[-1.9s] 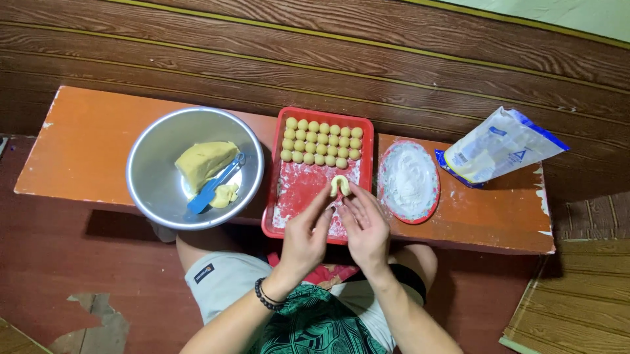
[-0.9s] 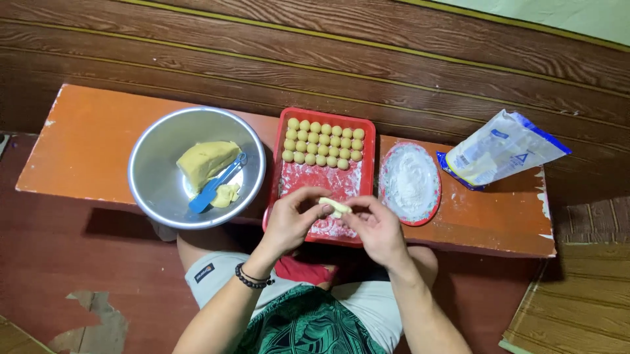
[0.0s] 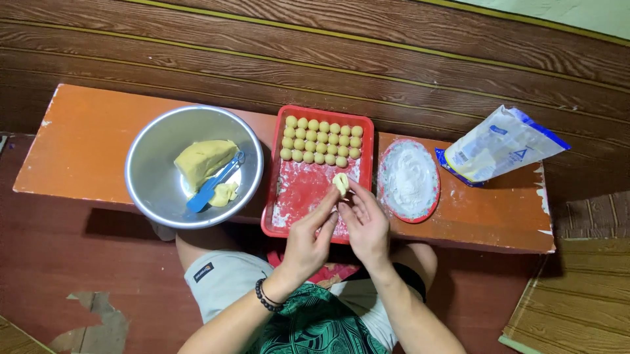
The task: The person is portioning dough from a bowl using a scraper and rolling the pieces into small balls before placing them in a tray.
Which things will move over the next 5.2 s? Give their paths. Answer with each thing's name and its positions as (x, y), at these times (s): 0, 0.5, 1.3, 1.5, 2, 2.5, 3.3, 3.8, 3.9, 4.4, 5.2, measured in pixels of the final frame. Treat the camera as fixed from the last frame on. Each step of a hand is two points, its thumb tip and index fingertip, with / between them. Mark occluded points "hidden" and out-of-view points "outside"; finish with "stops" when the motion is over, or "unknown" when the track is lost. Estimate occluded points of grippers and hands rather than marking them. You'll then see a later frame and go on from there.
small yellow dough piece: (341, 184) (333, 207) (337, 205) (338, 192) (342, 187) (333, 205) (342, 197) (333, 210) (331, 211) (330, 211) (333, 183)
left hand: (336, 216)/(341, 189) (338, 213)/(334, 199) (327, 212)/(329, 197) (324, 201)/(320, 183) (327, 206)/(329, 186) (336, 212)/(334, 201) (328, 205)/(335, 193) (340, 220)/(333, 200) (340, 219)/(333, 203) (334, 218)/(329, 207) (328, 206)/(327, 182)
right hand: (338, 205)/(350, 180) (339, 219)/(341, 198) (351, 206)/(352, 193) (354, 196)/(358, 184) (344, 200)/(351, 181) (338, 214)/(340, 194) (356, 194)/(358, 183) (346, 218)/(340, 203) (336, 227)/(337, 205) (336, 219)/(335, 206) (335, 204)/(343, 179)

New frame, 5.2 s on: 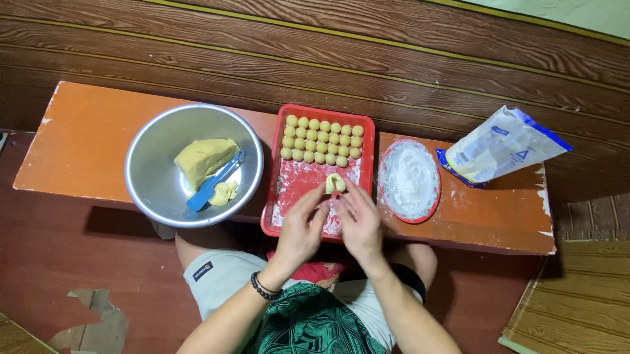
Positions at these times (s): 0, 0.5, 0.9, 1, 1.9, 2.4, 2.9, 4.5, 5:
small yellow dough piece: (335, 183) (331, 202) (333, 206) (334, 207) (332, 204) (322, 208) hidden hidden hidden
left hand: (329, 207)/(328, 183) (334, 208)/(332, 194) (327, 211)/(327, 200) (330, 217)/(332, 202) (338, 213)/(336, 190) (309, 184)/(328, 174) (312, 175)/(333, 162) (359, 218)/(333, 182) (328, 212)/(356, 207)
right hand: (336, 204)/(345, 179) (335, 209)/(338, 192) (344, 209)/(343, 195) (346, 206)/(345, 192) (338, 209)/(342, 191) (324, 214)/(325, 195) (300, 238)/(303, 181) (302, 248)/(299, 203) (316, 244)/(324, 182)

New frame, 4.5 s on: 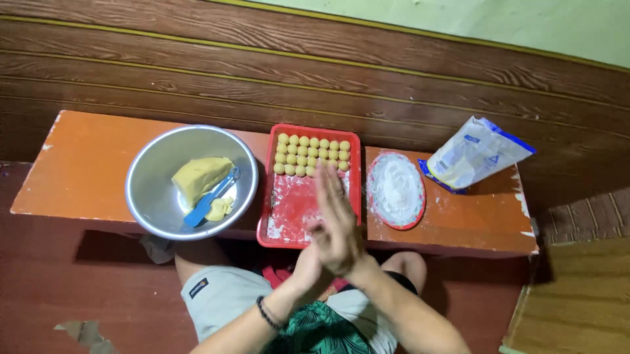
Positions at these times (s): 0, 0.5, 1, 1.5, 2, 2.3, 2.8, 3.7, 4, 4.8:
left hand: (349, 218)/(324, 185) (321, 214)/(347, 209) (282, 200)/(330, 181) (305, 205)/(328, 186) (314, 207)/(301, 188) (320, 204)/(307, 185) (307, 197)/(303, 183) (324, 194)/(340, 185) (324, 194)/(345, 191) (316, 182)/(342, 180)
right hand: (298, 248)/(293, 205) (310, 238)/(316, 183) (292, 251)/(291, 205) (287, 252)/(279, 209) (283, 238)/(286, 209) (272, 253)/(272, 213) (290, 237)/(281, 197) (283, 243)/(278, 201) (297, 236)/(295, 192) (297, 230)/(296, 187)

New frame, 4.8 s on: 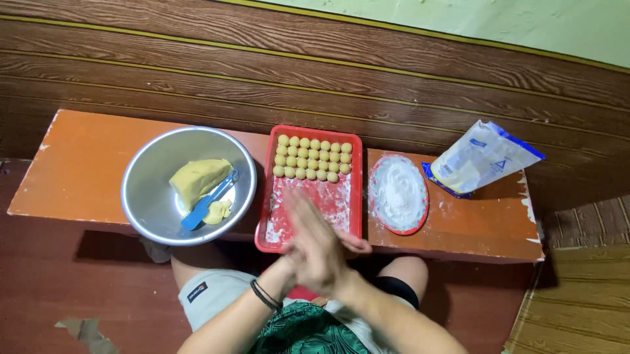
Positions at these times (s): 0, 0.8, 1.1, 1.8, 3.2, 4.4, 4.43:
left hand: (312, 189)/(339, 186) (323, 215)/(350, 210) (332, 225)/(355, 229) (311, 205)/(339, 200) (296, 185)/(323, 187) (301, 202)/(333, 194) (289, 200)/(329, 189)
right hand: (291, 240)/(291, 193) (309, 227)/(311, 179) (317, 236)/(320, 185) (286, 248)/(286, 210) (289, 240)/(291, 197) (307, 220)/(307, 179) (293, 236)/(291, 195)

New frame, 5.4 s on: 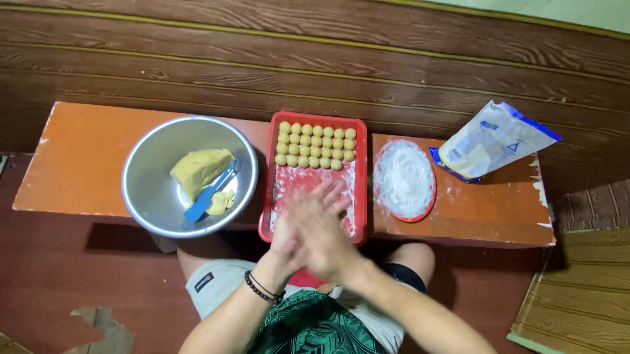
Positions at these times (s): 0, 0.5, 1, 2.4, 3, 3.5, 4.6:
left hand: (302, 194)/(336, 183) (315, 185)/(330, 189) (318, 219)/(340, 197) (296, 201)/(334, 186) (305, 196)/(333, 190) (297, 196)/(320, 188) (300, 196)/(328, 193)
right hand: (281, 247)/(282, 205) (288, 253)/(286, 207) (289, 244)/(284, 203) (308, 212)/(306, 173) (278, 258)/(276, 206) (296, 242)/(296, 194) (280, 254)/(280, 206)

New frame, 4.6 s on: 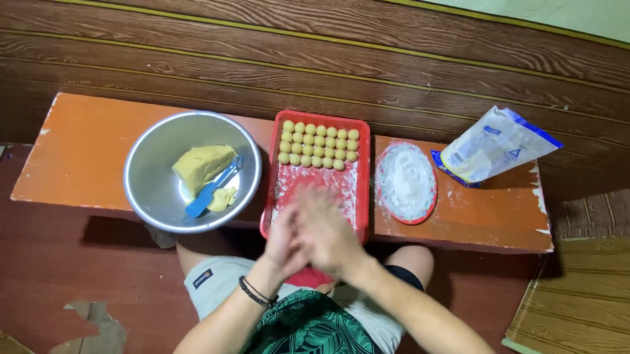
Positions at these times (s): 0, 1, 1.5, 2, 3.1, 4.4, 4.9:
left hand: (306, 191)/(333, 189) (321, 197)/(342, 193) (316, 199)/(340, 193) (308, 197)/(337, 187) (297, 193)/(343, 186) (328, 202)/(342, 196) (322, 199)/(344, 193)
right hand: (285, 249)/(286, 201) (356, 182)/(349, 146) (300, 219)/(306, 175) (292, 237)/(297, 195) (302, 219)/(297, 177) (357, 184)/(348, 149) (327, 234)/(329, 208)

